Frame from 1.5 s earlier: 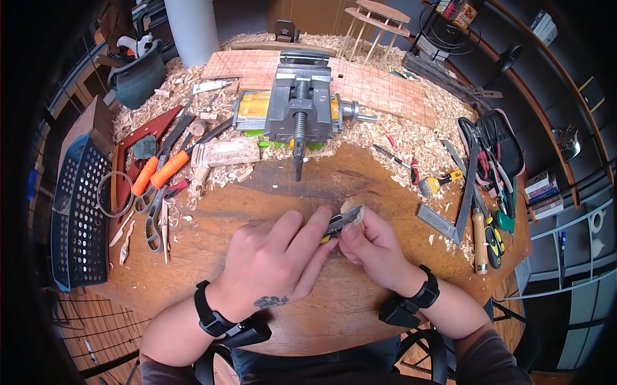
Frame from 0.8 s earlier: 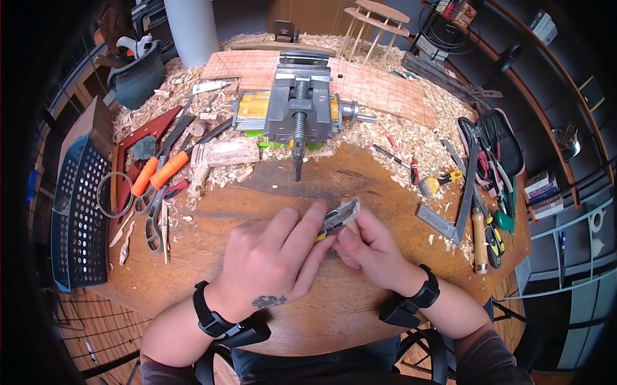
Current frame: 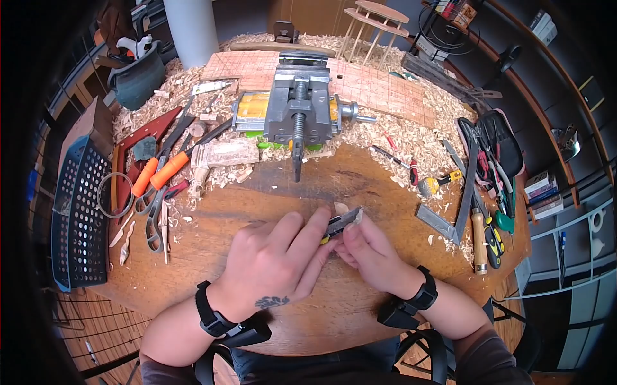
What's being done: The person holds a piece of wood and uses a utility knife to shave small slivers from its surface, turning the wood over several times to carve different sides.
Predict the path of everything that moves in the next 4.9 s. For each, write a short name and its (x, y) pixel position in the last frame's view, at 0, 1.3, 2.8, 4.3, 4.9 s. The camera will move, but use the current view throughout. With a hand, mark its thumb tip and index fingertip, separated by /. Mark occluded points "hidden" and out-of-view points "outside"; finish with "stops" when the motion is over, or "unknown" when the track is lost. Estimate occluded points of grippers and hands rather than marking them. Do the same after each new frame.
right hand: (344, 225)/(320, 224) (351, 221)/(333, 241) stops

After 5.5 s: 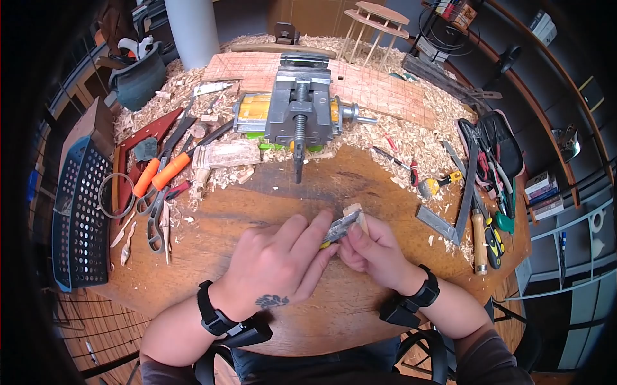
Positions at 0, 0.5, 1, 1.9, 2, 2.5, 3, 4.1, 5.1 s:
yellow and black utility knife: (329, 236) (332, 237) (331, 238) (332, 240) (333, 239) (332, 240) (327, 237) (285, 222) (285, 208)
small tapered piece of wood: (359, 218) (362, 222) (358, 220) (363, 223) (363, 224) (360, 221) (362, 224) (366, 203) (384, 175)
left hand: (322, 249)/(327, 214) (323, 250)/(327, 216) (325, 250)/(329, 212) (326, 250)/(329, 213) (325, 252)/(329, 215) (325, 252)/(328, 215) (325, 249)/(327, 211) (284, 228)/(292, 186) (272, 224)/(290, 197)
right hand: (355, 222)/(340, 246) (352, 227)/(341, 250) (352, 224)/(340, 246) (354, 230)/(338, 253) (352, 231)/(338, 254) (355, 227)/(342, 252) (353, 228)/(342, 251) (356, 208)/(357, 191) (377, 175)/(378, 165)

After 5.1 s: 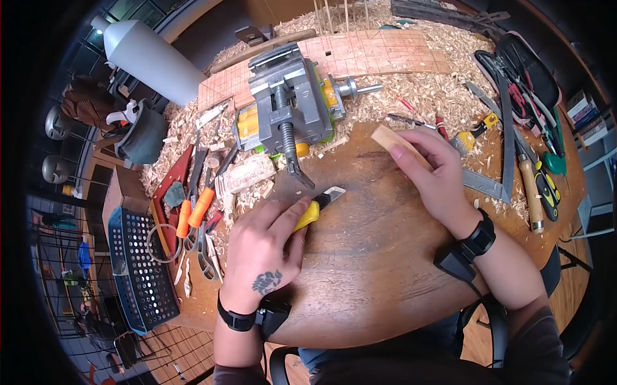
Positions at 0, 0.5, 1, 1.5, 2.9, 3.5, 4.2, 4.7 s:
yellow and black utility knife: (306, 216) (311, 217) (308, 217) (315, 219) (324, 212) (332, 205) (335, 199) (338, 197)
small tapered piece of wood: (401, 149) (410, 145) (392, 184) (402, 168) (388, 177) (388, 174) (398, 164) (425, 137)
left hand: (299, 234)/(307, 204) (299, 235)/(306, 201) (323, 222)/(310, 200) (328, 223)/(306, 218) (337, 214)/(325, 197) (345, 209)/(331, 196) (350, 203)/(333, 195) (345, 202)/(338, 183)
right hand: (392, 153)/(392, 140) (406, 148)/(398, 125) (402, 161)/(365, 177) (390, 170)/(380, 178) (395, 160)/(361, 165) (391, 157)/(362, 166) (402, 151)/(372, 156) (432, 129)/(412, 131)

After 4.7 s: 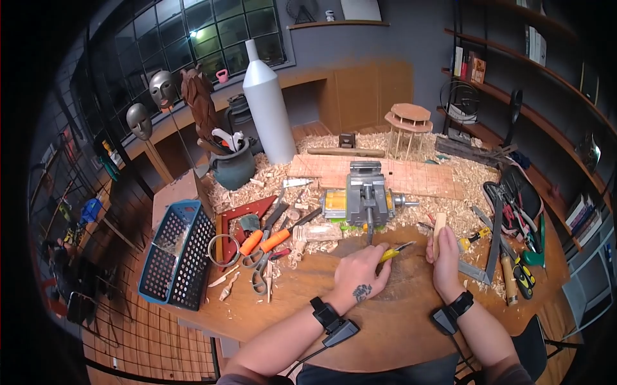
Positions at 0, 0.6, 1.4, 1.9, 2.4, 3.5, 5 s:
small tapered piece of wood: (439, 234) (439, 228) (431, 228) (430, 227) (432, 227) (428, 228) (426, 229)
right hand: (443, 229)/(432, 230) (442, 230)/(434, 230) (434, 230)/(428, 232) (433, 231)/(428, 229) (435, 230)/(429, 232) (431, 231)/(427, 235) (429, 232)/(424, 235)

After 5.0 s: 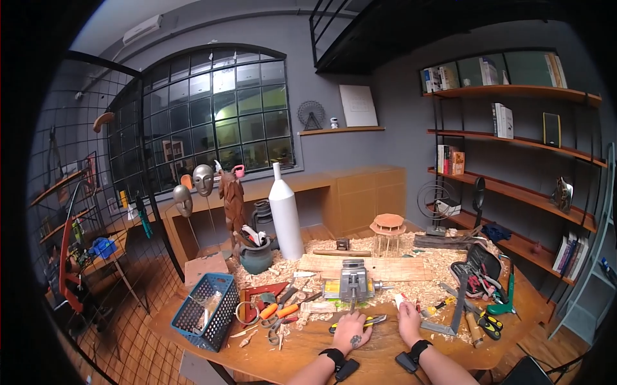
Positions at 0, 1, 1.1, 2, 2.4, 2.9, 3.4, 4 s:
small tapered piece of wood: (400, 303) (393, 308) (393, 308) (395, 312) (401, 305) (389, 313) (387, 319) (385, 329)
right hand: (402, 304)/(399, 308) (395, 309)/(389, 314) (395, 307)/(390, 313) (397, 311)/(392, 313) (405, 303)/(396, 308) (388, 314)/(390, 308) (389, 317)/(389, 304) (384, 324)/(380, 312)

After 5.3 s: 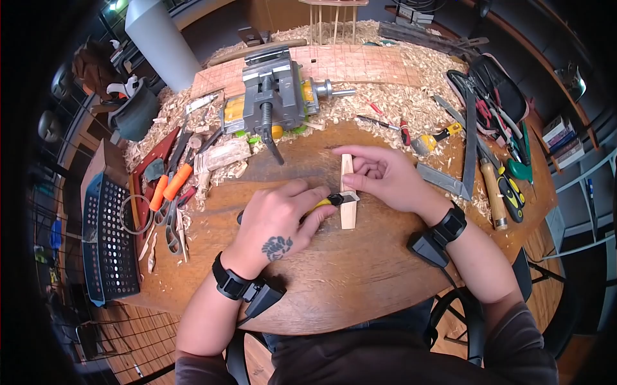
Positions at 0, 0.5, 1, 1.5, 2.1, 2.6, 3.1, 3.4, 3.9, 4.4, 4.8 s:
yellow and black utility knife: (310, 205) (310, 214) (313, 205) (308, 218) (287, 201) (284, 195) (283, 179) (288, 178) (304, 189) (319, 198) (319, 194)
small tapered piece of wood: (348, 191) (350, 184) (350, 184) (350, 184) (354, 179) (349, 167) (366, 154) (360, 151) (345, 168) stops
left hand: (330, 210)/(326, 193) (328, 222)/(325, 208) (331, 208)/(326, 193) (325, 228)/(323, 212) (302, 206)/(289, 197) (299, 197)/(286, 189) (292, 183)/(283, 166) (295, 181)/(288, 166) (321, 194)/(311, 163) (330, 207)/(322, 172) (327, 203)/(316, 171)
right hand: (343, 182)/(331, 154) (344, 174)/(333, 146) (344, 176)/(334, 148) (346, 174)/(335, 146) (353, 169)/(341, 132) (355, 172)/(339, 155) (356, 157)/(340, 159) (360, 148)/(339, 157) (354, 162)/(329, 165) (345, 178)/(329, 163) (341, 180)/(334, 173)

